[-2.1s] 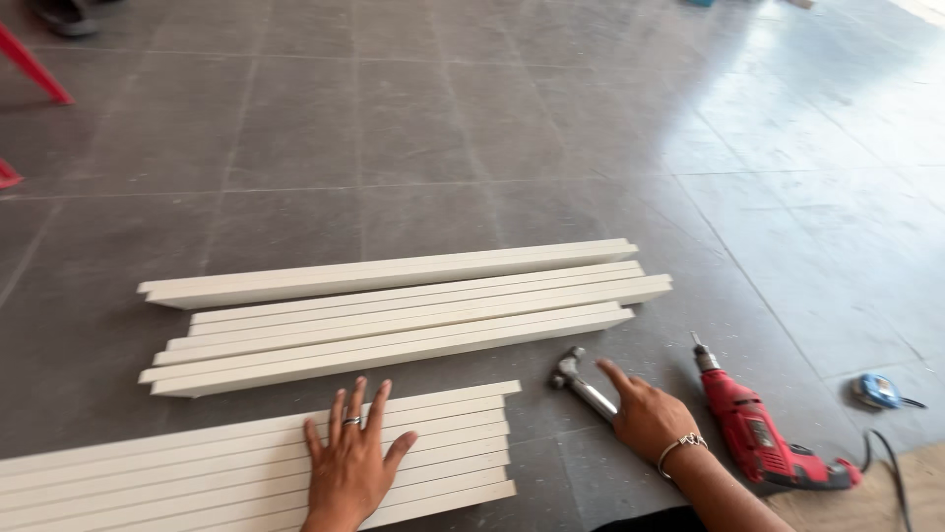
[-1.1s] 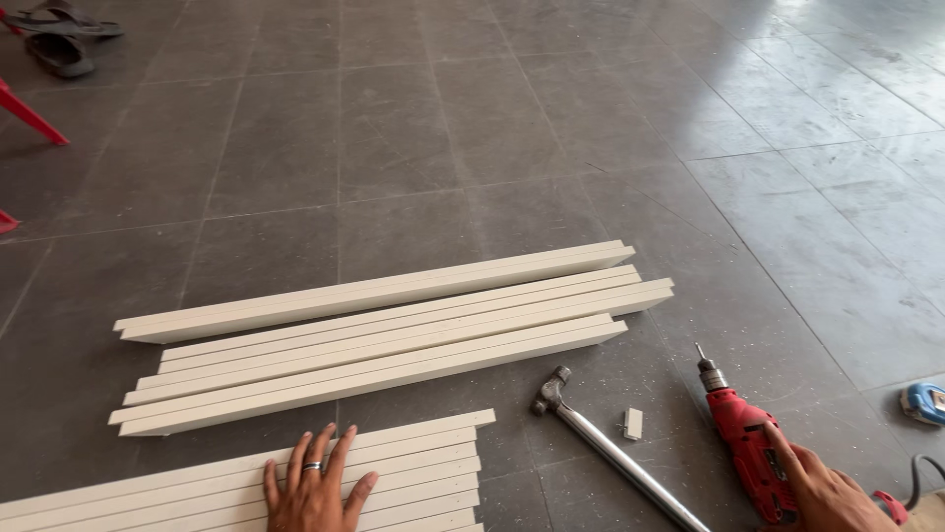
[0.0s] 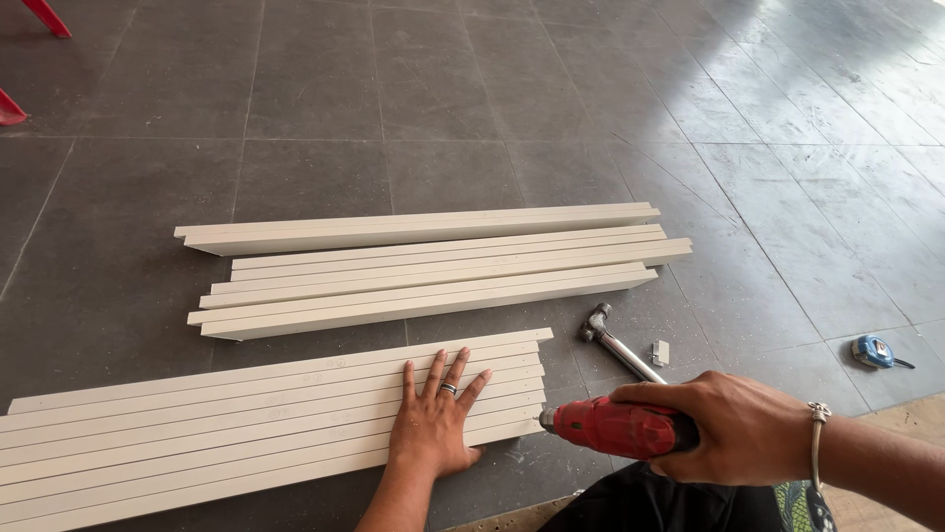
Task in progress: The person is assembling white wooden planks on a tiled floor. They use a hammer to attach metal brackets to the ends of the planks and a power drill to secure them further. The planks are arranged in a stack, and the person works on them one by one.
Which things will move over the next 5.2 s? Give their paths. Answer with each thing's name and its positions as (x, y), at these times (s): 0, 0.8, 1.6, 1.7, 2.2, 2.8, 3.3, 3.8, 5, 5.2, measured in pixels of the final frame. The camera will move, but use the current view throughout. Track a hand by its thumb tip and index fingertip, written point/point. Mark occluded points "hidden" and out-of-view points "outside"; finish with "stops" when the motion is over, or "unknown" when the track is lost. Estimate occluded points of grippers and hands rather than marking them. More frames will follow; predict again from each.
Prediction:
red power drill: (628, 427) (626, 428) (620, 445) (621, 441) (616, 426) (609, 422) (607, 421) (609, 422) (597, 418) (591, 417)
left hand: (477, 458)/(486, 373) (482, 457)/(491, 371) (494, 462)/(501, 376) (493, 465)/(504, 379) (497, 467)/(506, 379) (494, 471)/(505, 383) (494, 470)/(504, 382) (490, 470)/(501, 382) stops
right hand: (654, 469)/(606, 393) (658, 464)/(620, 395) (667, 499)/(608, 424) (675, 494)/(609, 427) (690, 474)/(610, 422) (687, 469)/(600, 420) (687, 454)/(600, 430) (688, 458)/(602, 426) (668, 441)/(589, 427) (660, 433)/(577, 426)

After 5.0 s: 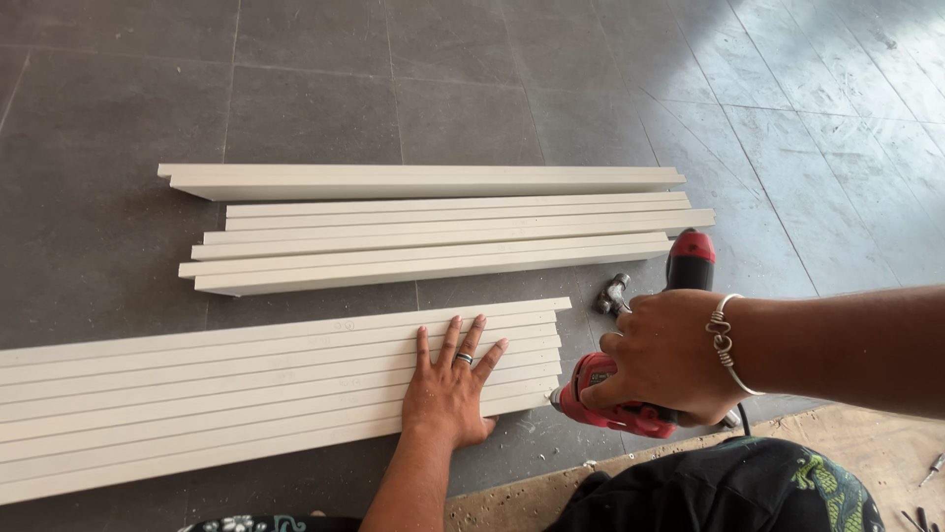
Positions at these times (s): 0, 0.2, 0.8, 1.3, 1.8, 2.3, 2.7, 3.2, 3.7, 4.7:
red power drill: (620, 398) (614, 395) (637, 381) (639, 381) (631, 385) (619, 376) (598, 376) (635, 357) (640, 358) (637, 367)
right hand: (683, 419)/(601, 400) (675, 411)/(588, 397) (695, 416)/(611, 364) (690, 415)/(613, 360) (696, 423)/(606, 380) (691, 385)/(599, 387) (658, 391)/(577, 382) (698, 389)/(605, 343) (683, 386)/(614, 337) (693, 393)/(614, 348)

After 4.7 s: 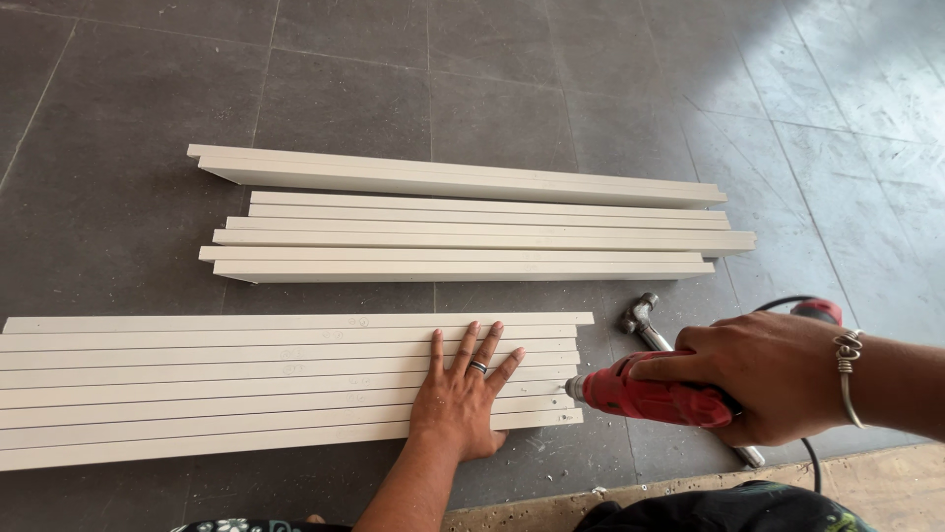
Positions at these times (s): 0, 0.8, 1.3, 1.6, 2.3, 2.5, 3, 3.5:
red power drill: (657, 393) (647, 385) (640, 386) (631, 387) (631, 380) (653, 353) (654, 374) (657, 377)
left hand: (499, 442)/(519, 352) (509, 448)/(527, 355) (504, 445)/(522, 352) (498, 443)/(518, 350) (494, 441)/(514, 350) (517, 440)/(504, 352) (490, 312)/(463, 318) (492, 315)/(466, 317)
right hand: (715, 428)/(634, 370) (717, 422)/(623, 383) (705, 414)/(623, 382) (697, 420)/(617, 389) (692, 413)/(600, 377) (704, 386)/(625, 328) (706, 410)/(641, 346) (711, 411)/(639, 351)

